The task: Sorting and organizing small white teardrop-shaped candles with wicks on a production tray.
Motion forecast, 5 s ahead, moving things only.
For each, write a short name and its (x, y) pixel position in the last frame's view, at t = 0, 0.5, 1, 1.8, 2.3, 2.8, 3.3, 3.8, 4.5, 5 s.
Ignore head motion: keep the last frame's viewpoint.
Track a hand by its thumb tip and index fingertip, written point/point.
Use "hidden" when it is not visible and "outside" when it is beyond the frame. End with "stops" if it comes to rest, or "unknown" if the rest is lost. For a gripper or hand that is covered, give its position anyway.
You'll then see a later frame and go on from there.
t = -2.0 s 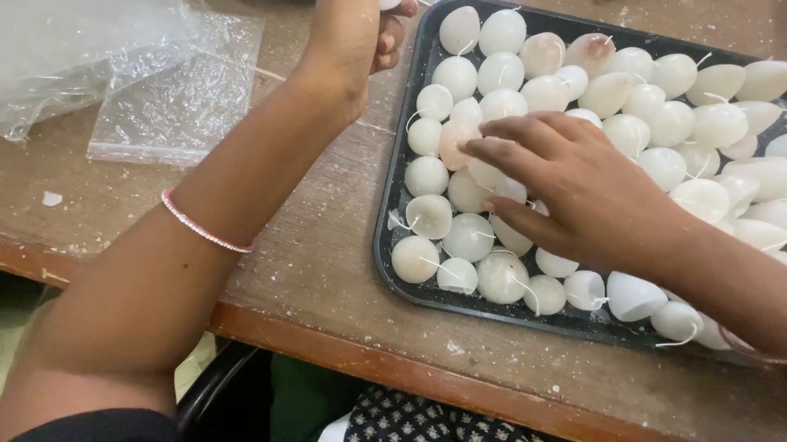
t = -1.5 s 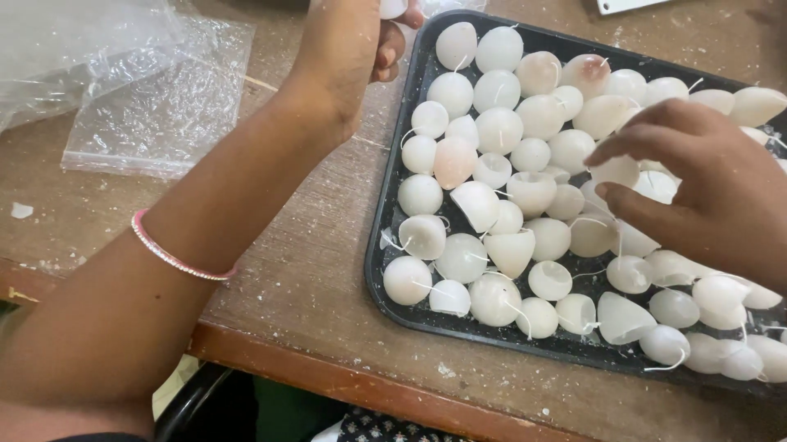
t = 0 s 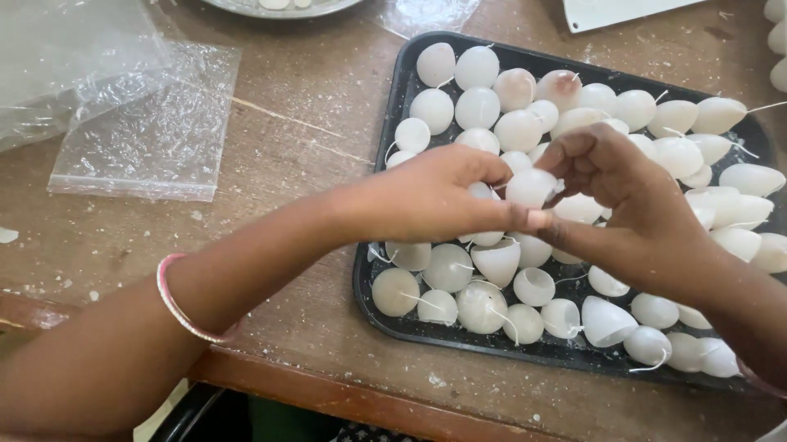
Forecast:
small white wax candle: (481, 196) (436, 129) (391, 62) hidden hidden hidden (400, 100) (404, 91) (292, 25) (517, 267)
white teardrop candle: (531, 190) (439, 57) (421, 31) (417, 61) (418, 53) (409, 52) (417, 58) (425, 55) outside (563, 265)
left hand: (540, 226)/(506, 213) (458, 61)/(430, 90) (408, 9)/(416, 57) (406, 32)/(416, 70) (438, 46)/(422, 81) (424, 49)/(422, 78) (406, 43)/(419, 82) (408, 38)/(428, 84) outside (558, 301)/(591, 188)
right hand: (538, 229)/(547, 161) (549, 160)/(540, 119) (537, 223)/(520, 168) (557, 290)/(542, 238) (570, 273)/(562, 238) (567, 270)/(557, 233) (536, 374)/(536, 311) (525, 384)/(519, 305) (540, 338)/(541, 292) (582, 326)/(598, 239)

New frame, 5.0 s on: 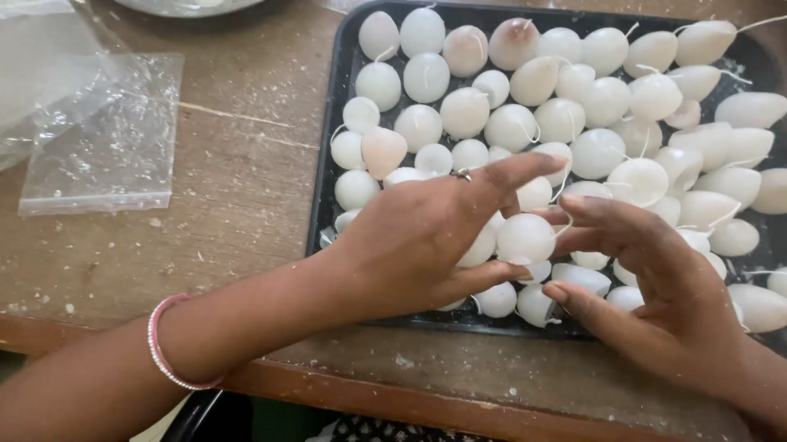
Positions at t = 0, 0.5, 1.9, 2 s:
white teardrop candle: (525, 239) hidden (487, 206) (487, 207)
left hand: (525, 277)/(549, 152) (489, 151)/(490, 147) (503, 245)/(493, 174) (500, 247)/(494, 177)
right hand: (560, 297)/(571, 203) (580, 264)/(581, 200) (580, 257)/(573, 196) (580, 257)/(572, 198)

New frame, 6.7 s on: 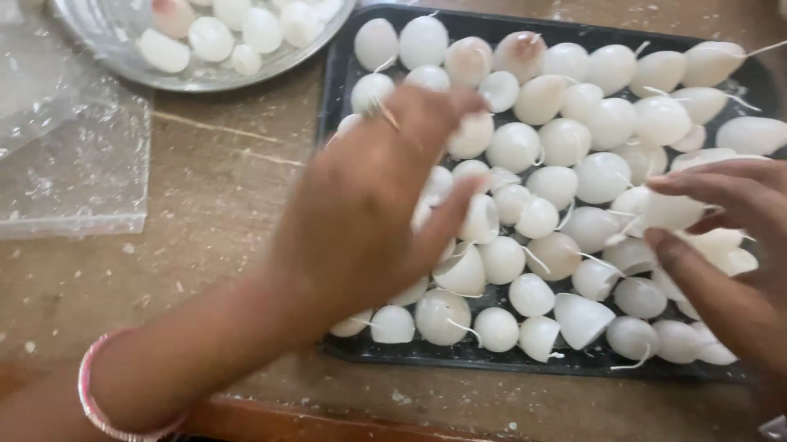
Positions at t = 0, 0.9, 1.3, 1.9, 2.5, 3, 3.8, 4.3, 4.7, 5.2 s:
peach-pink candle: hidden (362, 180) (362, 180) (362, 180) (362, 180) hidden hidden (382, 181) (388, 186) (388, 186)
cream teardrop candle: (349, 322) (349, 322) (349, 322) (349, 322) (349, 322) (349, 322) (329, 330) (346, 322) stops
left hand: (481, 189)/(472, 104) outside unknown
right hand: (654, 231)/(672, 172) outside (744, 153)/(717, 123) (746, 243)/(751, 196) (704, 310)/(712, 260) (620, 208)/(604, 138) (519, 196)/(507, 171) (474, 176)/(444, 123) (576, 250)/(552, 206) (559, 264)/(550, 195)

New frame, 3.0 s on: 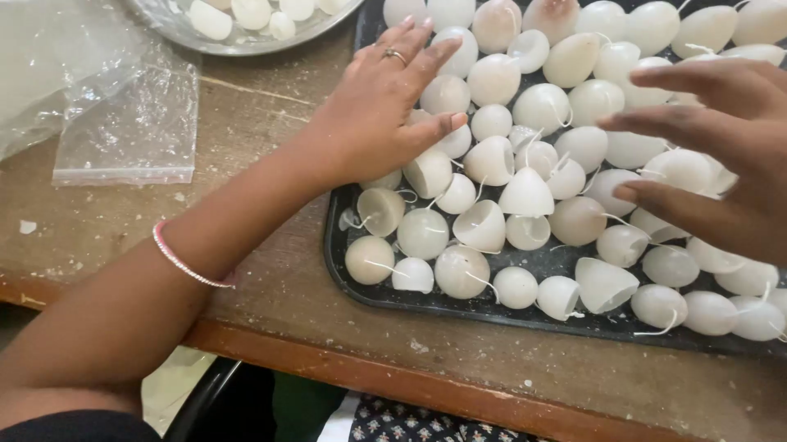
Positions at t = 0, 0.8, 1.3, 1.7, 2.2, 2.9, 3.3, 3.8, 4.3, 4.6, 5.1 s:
nested white candle shells: hidden hidden hidden hidden hidden hidden hidden (744, 148) outside outside hidden
cream teardrop candle: (369, 260) (371, 300) (387, 293) stops
left hand: (459, 121)/(449, 41) (494, 156)/(492, 100) (427, 235)/(437, 156) (399, 92)/(386, 63) (391, 81)/(366, 34) (383, 89)/(365, 30) (439, 169)/(422, 106) (441, 154)/(427, 107) (441, 144)/(430, 112) (437, 139)/(425, 116) (442, 134)/(430, 117)
right hand: (680, 198)/(668, 123) (568, 181)/(557, 156) (521, 160)/(494, 106) (626, 242)/(603, 196) (605, 256)/(602, 184) (721, 211)/(755, 149) (751, 177)/outside (747, 191)/(763, 133) outside outside (762, 113)/(781, 99)

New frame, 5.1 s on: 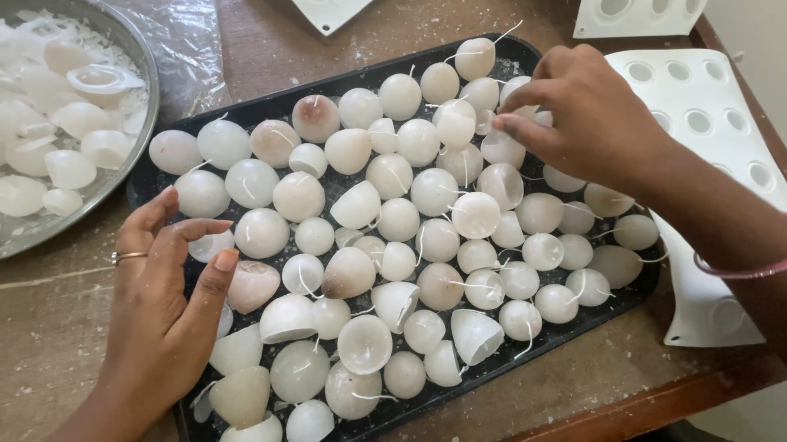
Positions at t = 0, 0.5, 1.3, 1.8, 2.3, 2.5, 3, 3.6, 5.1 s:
small pale pink candle: (487, 122) (537, 106) hidden hidden hidden hidden hidden hidden hidden
off-white teardrop candle: hidden (560, 180) (560, 180) (456, 216) (442, 227) (451, 199) (436, 222) stops
small hollow dome candle: hidden hidden (445, 263) (445, 263) (445, 263) (445, 263) (445, 263) (445, 263) (460, 251)
peach-pink candle: (251, 285) (251, 285) hidden hidden hidden hidden hidden (209, 278) (206, 285)
left hand: (231, 257)/(222, 237) (207, 253)/(195, 225) (243, 289)/(251, 242) (261, 327)/(238, 300) (262, 329)/(225, 295) (262, 313)/(222, 266) (256, 300)/(221, 275) (231, 372)/(212, 323) (227, 357)/(213, 308)
right hand: (499, 129)/(508, 113) (528, 124)/(552, 97) (475, 199)/(475, 169) (457, 244)/(465, 201) (442, 245)/(453, 197) (461, 220)/(463, 165) (471, 206)/(466, 184) (491, 260)/(469, 221) (488, 268)/(480, 208)

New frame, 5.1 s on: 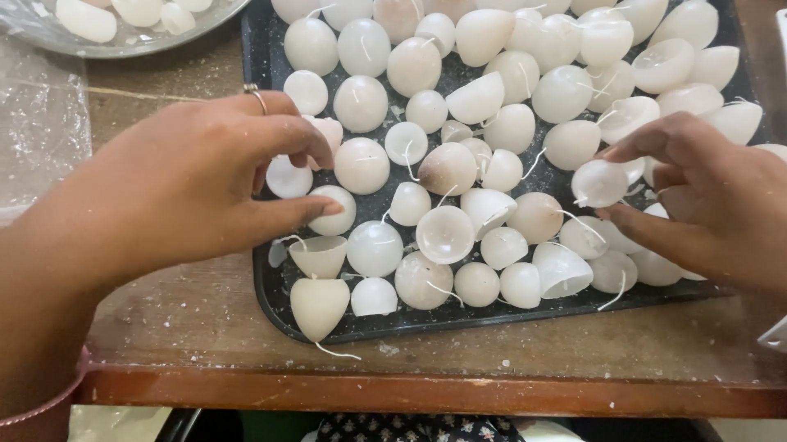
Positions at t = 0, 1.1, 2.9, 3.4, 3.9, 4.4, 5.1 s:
white cone candle: (732, 123) (732, 123) (732, 123) outside outside (686, 35) hidden
hollow white candle shell: (664, 65) (664, 65) (664, 65) (664, 65) (664, 65) (664, 65) (618, 31)
left hand: (327, 216)/(321, 167) (279, 212)/(272, 150) (280, 162)/(274, 141) (277, 215)/(272, 158) (292, 158)/(284, 97) (282, 75)/(272, 42) (287, 79)/(271, 62)
right hand: (607, 219)/(621, 149) (631, 230)/(636, 189) (755, 150)/(743, 125) outside outside (695, 18)/outside (605, 71)/(647, 14)

